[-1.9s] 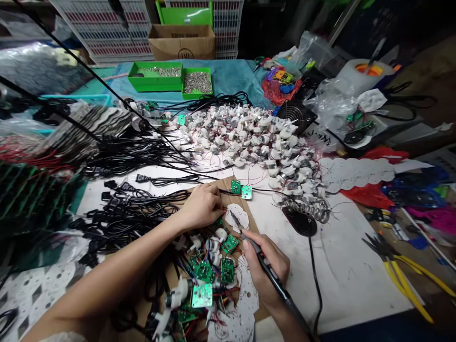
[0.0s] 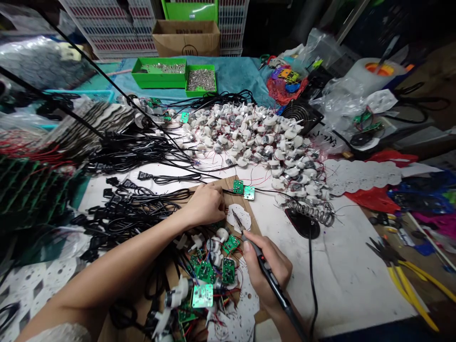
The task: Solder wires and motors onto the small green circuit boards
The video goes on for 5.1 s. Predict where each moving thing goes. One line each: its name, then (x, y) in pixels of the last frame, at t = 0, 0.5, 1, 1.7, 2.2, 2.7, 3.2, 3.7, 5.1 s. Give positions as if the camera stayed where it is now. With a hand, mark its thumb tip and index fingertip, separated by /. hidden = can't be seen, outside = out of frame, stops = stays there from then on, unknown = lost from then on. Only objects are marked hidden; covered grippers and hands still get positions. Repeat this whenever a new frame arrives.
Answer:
black soldering iron: (265, 266) (262, 267) (260, 268) (261, 272) (267, 266) (285, 265) (255, 257) (247, 234) (304, 290)
small green circuit board: (238, 187) (238, 187) (238, 187) (238, 187) (238, 187) (238, 187) (238, 187) (238, 187) (249, 196)
white round LED disc: (239, 218) (239, 218) (239, 218) (239, 218) (239, 218) (239, 218) (239, 217) (239, 208) (272, 264)
left hand: (221, 211)/(220, 212) (219, 211)/(220, 214) (220, 211)/(220, 213) (220, 211)/(219, 212) (220, 211)/(220, 213) (223, 209)/(223, 208) (227, 216)/(228, 209) (217, 225)/(224, 231) (256, 184)/(255, 186)
right hand: (249, 242)/(243, 233) (246, 242)/(239, 233) (244, 242)/(237, 234) (243, 244)/(236, 237) (250, 243)/(244, 235) (270, 240)/(264, 229) (252, 235)/(245, 222) (247, 217)/(243, 208) (291, 265)/(288, 255)

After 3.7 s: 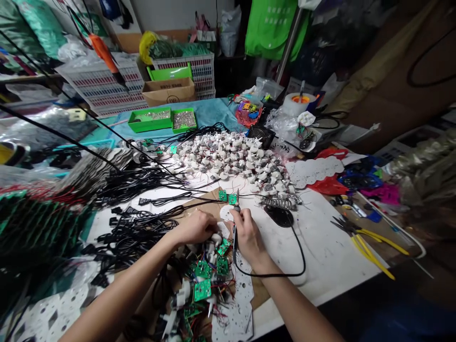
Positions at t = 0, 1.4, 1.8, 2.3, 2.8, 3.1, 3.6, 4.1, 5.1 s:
black soldering iron: (235, 233) (278, 261) (306, 263) (300, 255) (300, 261) (260, 258) (253, 256) (253, 256) (259, 256)
small green circuit board: (223, 196) (234, 203) (231, 196) (207, 234) (207, 234) hidden hidden hidden hidden
white round LED disc: (227, 214) (257, 252) (257, 252) (257, 252) (257, 252) hidden hidden hidden hidden
left hand: (210, 231)/(217, 235) (238, 192)/(238, 194) (236, 187)/(230, 191) (221, 209)/(218, 212) (217, 212)/(215, 216) (217, 220)/(216, 225) (217, 221)/(216, 225) (217, 221)/(216, 225) (216, 214)/(214, 219)
right hand: (233, 219)/(229, 212) (266, 244)/(263, 237) (293, 240)/(290, 232) (287, 231)/(285, 225) (284, 237)/(283, 231) (248, 242)/(243, 235) (240, 241)/(235, 236) (239, 240)/(234, 236) (244, 241)/(239, 235)

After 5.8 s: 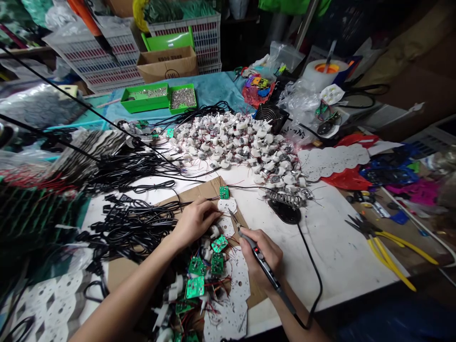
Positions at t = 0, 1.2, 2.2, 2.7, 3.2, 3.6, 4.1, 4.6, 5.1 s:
black soldering iron: (260, 257) (257, 255) (255, 253) (255, 253) (267, 252) (272, 250) stops
left hand: (218, 212)/(218, 212) (219, 211)/(220, 214) (219, 211)/(222, 212) (219, 211)/(221, 213) (219, 201)/(218, 203) (220, 163)/(217, 161) (215, 165)/(219, 160) (214, 174)/(214, 166) (206, 205)/(209, 200)
right hand: (245, 238)/(239, 232) (243, 237)/(237, 230) (240, 236)/(235, 229) (241, 236)/(235, 229) (252, 235)/(248, 227) (258, 236)/(254, 228) stops

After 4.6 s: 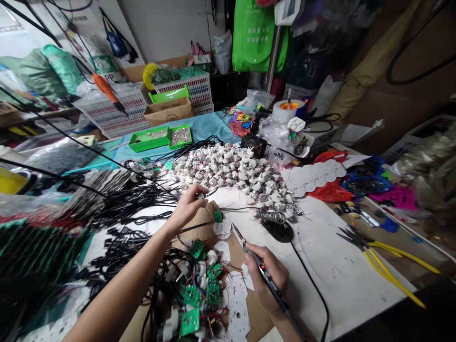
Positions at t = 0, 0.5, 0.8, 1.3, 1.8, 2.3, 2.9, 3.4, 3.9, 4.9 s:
black soldering iron: (262, 269) (263, 270) (262, 270) (237, 249) (231, 247) (237, 256) (252, 281) (249, 279) (248, 280) (253, 278)
left hand: (206, 199)/(206, 192) (201, 230)/(204, 225) (202, 224)/(203, 227) (202, 224)/(205, 223) (213, 233)/(214, 237) (210, 238)/(212, 242) (208, 241)/(209, 246) stops
right hand: (250, 255)/(246, 246) (249, 255)/(246, 247) (248, 254)/(245, 246) (227, 232)/(220, 225) (221, 234)/(220, 224) (222, 243)/(223, 231) (233, 261)/(226, 254) (231, 262)/(224, 255) (230, 261)/(223, 255) (236, 258)/(229, 251)

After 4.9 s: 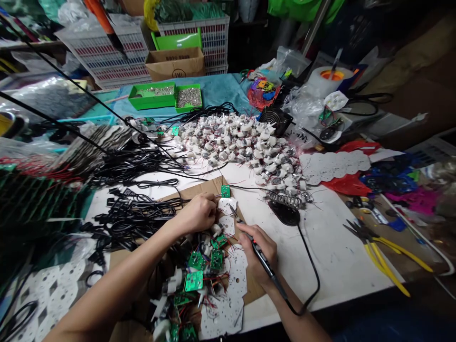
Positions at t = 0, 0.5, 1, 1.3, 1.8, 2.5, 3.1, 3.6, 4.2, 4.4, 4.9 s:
left hand: (211, 214)/(213, 220) (221, 212)/(219, 212) (212, 198)/(220, 193) (214, 201)/(217, 194) (214, 194)/(212, 195) (221, 210)/(219, 213) (220, 214)/(218, 217) (219, 214)/(219, 217) (219, 215)/(219, 218) (219, 211)/(219, 216) (220, 207)/(220, 208)
right hand: (243, 234)/(237, 226) (242, 225)/(234, 217) (244, 226)/(237, 217) (244, 225)/(237, 216) (246, 229)/(240, 220) (245, 234)/(238, 225) (243, 240)/(235, 233) (241, 239)/(233, 234) (246, 237)/(238, 232) (247, 236)/(239, 230) (249, 234)/(242, 227)

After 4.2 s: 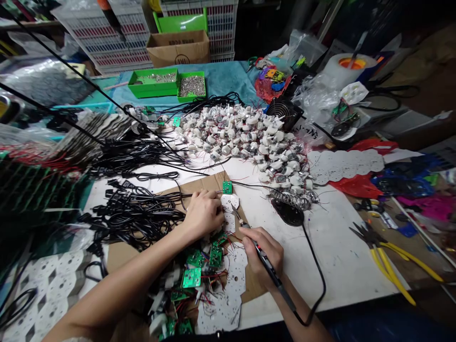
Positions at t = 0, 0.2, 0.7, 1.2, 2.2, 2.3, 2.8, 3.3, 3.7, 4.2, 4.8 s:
black soldering iron: (262, 256) (263, 255) (265, 252) (258, 254) (257, 254) (257, 254) (256, 253) (264, 250) (265, 248) (272, 248) (283, 257)
left hand: (219, 211)/(219, 215) (219, 207)/(219, 213) (220, 203)/(220, 205) (221, 203)/(221, 207) (220, 208)/(222, 210) (220, 208)/(222, 210) (220, 208)/(222, 210) (220, 208)/(222, 211) (219, 207)/(223, 211) (219, 207)/(220, 213) (222, 185)/(220, 187)
right hand: (247, 237)/(239, 231) (248, 235)/(240, 229) (250, 234)/(243, 227) (243, 233)/(234, 227) (241, 234)/(233, 229) (241, 234)/(233, 229) (241, 233)/(232, 230) (245, 229)/(237, 226) (249, 229)/(240, 225) (258, 228)/(248, 223) (269, 239)/(260, 231)

